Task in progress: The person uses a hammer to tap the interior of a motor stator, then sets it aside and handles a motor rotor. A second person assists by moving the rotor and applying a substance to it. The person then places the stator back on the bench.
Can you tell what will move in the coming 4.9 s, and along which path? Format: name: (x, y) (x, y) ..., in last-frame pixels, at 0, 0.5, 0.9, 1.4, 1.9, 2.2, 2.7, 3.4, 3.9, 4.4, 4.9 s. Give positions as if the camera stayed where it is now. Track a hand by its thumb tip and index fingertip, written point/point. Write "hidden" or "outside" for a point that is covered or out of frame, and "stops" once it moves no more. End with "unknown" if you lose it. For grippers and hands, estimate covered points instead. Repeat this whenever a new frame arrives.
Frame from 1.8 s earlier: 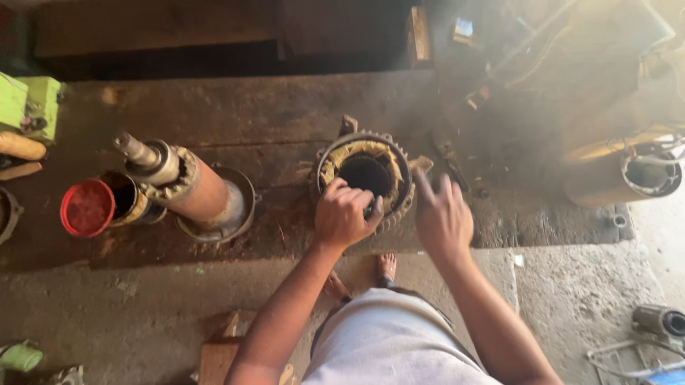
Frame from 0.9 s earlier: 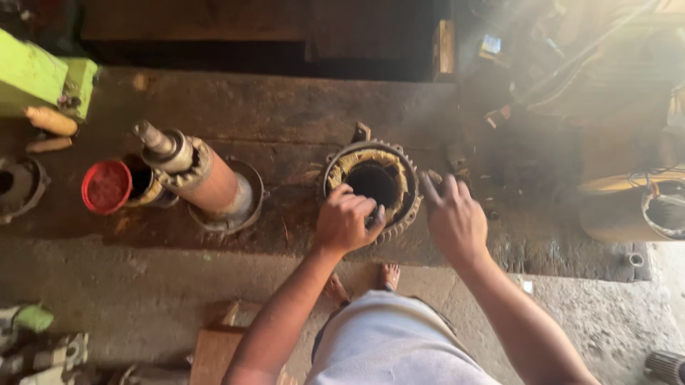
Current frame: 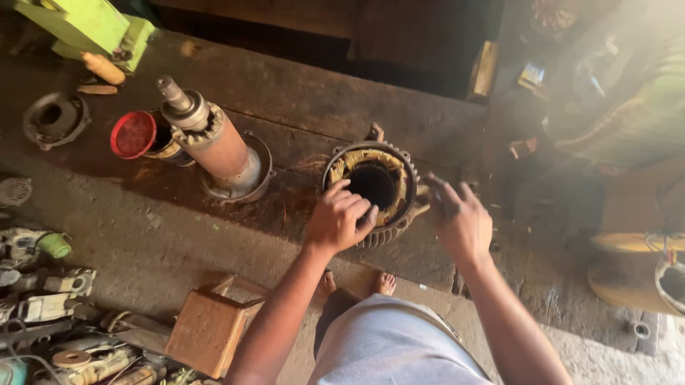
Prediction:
finned motor stator with yellow windings: (370, 189) (364, 185) (361, 182) (358, 185) (368, 180) (374, 178) (351, 170) (335, 164) stops
small folded dark sandpaper piece: (430, 182) (420, 179) (414, 164) (391, 144) (422, 166) (443, 187) (404, 208) (397, 170) (397, 172) (389, 139) (396, 161)
left hand: (373, 203)/(365, 207) (401, 218)/(373, 207) (399, 216)/(372, 210) (396, 219)/(372, 207) (401, 219)/(384, 202) (402, 220)/(387, 204) (338, 208)/(332, 190) (339, 192)/(330, 189) stops
right hand: (429, 194)/(427, 172) (417, 184)/(410, 153) (417, 170)/(403, 147) (397, 154)/(386, 142) (425, 168)/(425, 164) (437, 191)/(440, 181) (403, 211)/(410, 193) (400, 181)/(412, 157) (396, 187)/(396, 158) (399, 167)/(388, 142) (396, 164)/(388, 140)

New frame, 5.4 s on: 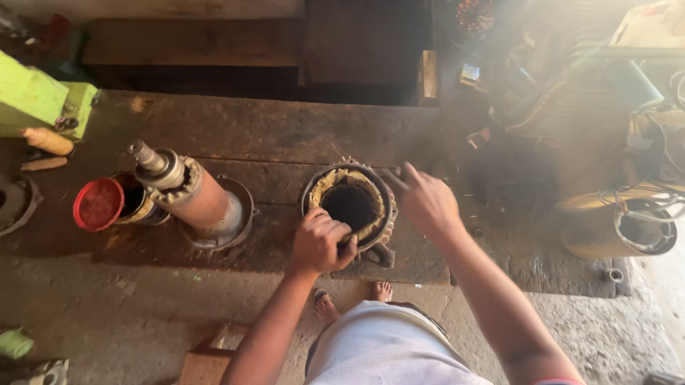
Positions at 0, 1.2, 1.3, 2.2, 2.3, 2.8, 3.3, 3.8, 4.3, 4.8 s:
finned motor stator with yellow windings: (348, 207) (360, 218) (355, 217) (356, 218) (356, 222) (361, 220) (357, 223) (359, 222) (358, 225) (344, 212)
small folded dark sandpaper piece: (391, 175) (430, 203) (412, 214) (413, 205) (412, 215) (395, 180) (397, 182) (324, 166) (391, 178) (395, 213)
left hand: (354, 237)/(345, 236) (384, 263)/(362, 240) (390, 267)/(363, 241) (390, 262)/(364, 245) (390, 262)/(365, 245) (394, 266)/(368, 246) (389, 268)/(361, 243) (390, 262)/(360, 246) (338, 264)/(333, 233) (371, 252)/(355, 230)
right hand: (400, 189)/(383, 174) (433, 224)/(429, 194) (419, 231)/(415, 206) (411, 222)/(400, 202) (413, 219)/(402, 200) (413, 207)/(395, 194) (403, 189)/(387, 179) (325, 179)/(322, 171) (386, 185)/(386, 179) (397, 231)/(395, 210)

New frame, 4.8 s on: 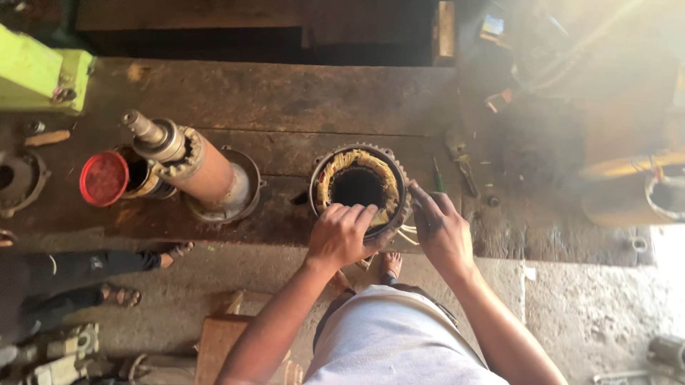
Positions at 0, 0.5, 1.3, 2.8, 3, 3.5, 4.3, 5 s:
finned motor stator with yellow windings: (360, 191) (352, 192) (354, 195) (366, 205) (370, 196) (360, 147) (385, 180) (370, 208)
small folded dark sandpaper piece: (415, 190) (414, 188) (374, 143) hidden hidden hidden hidden hidden
left hand: (390, 232)/(372, 209) (380, 238)/(365, 210) (381, 239)/(369, 211) (319, 214)/(322, 184) (337, 221)/(324, 187) (342, 135)/(297, 108) (369, 191)/(353, 162) (360, 260)/(361, 239)
right hand: (417, 210)/(415, 188) (409, 214)/(405, 190) (382, 158)/(370, 147) (410, 192)/(403, 166) (412, 165)/(394, 153) (353, 110)/(366, 91) (411, 178)/(431, 150) (383, 246)/(414, 218)

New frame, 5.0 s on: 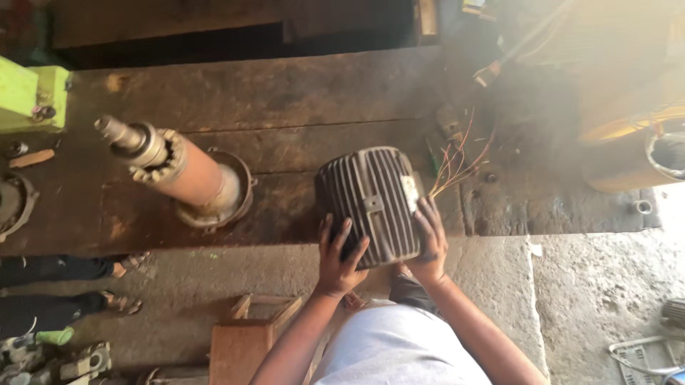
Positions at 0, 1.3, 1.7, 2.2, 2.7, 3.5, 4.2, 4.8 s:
finned motor stator with yellow windings: (372, 206) (373, 186) (383, 187) (389, 189) (378, 183) (372, 188) (372, 189) (379, 191)
reddish-brown sandpaper piece: (487, 74) (487, 74) (487, 74) (389, 226) hidden hidden hidden hidden
left hand: (369, 259)/(368, 239) (375, 229)/(361, 213) (383, 230)/(372, 212) (383, 217)/(369, 198) (382, 180)/(386, 155) (378, 174)/(384, 152) (376, 177)/(381, 158) (380, 178)/(382, 159)
right hand: (390, 243)/(418, 212) (609, 121)/(634, 108) (550, 144)/(564, 125) (396, 248)/(385, 233) (378, 173)/(359, 162) (377, 232)/(371, 216) (373, 244)/(373, 220) (376, 248)/(370, 227)

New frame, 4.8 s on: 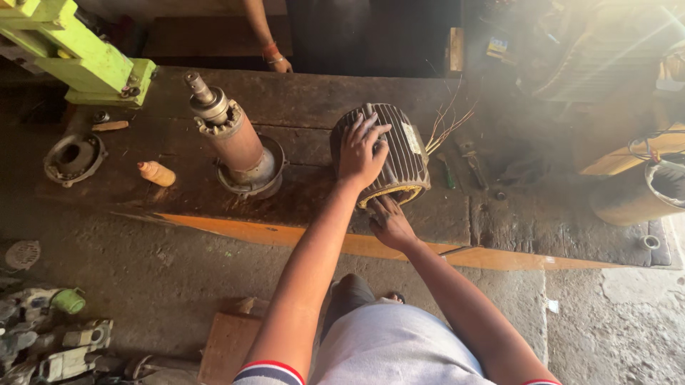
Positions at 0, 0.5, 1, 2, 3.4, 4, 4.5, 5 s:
left hand: (382, 141)/(386, 126) (379, 147)/(384, 134) (381, 140)/(363, 116) (396, 138)/(398, 132) stops
right hand: (372, 223)/(370, 202) (385, 235)/(378, 214) (428, 204)/(426, 199) (380, 208)/(377, 198) (385, 202)/(374, 189) (370, 189)/(374, 165) (375, 187)/(372, 168) (371, 193)/(374, 169)

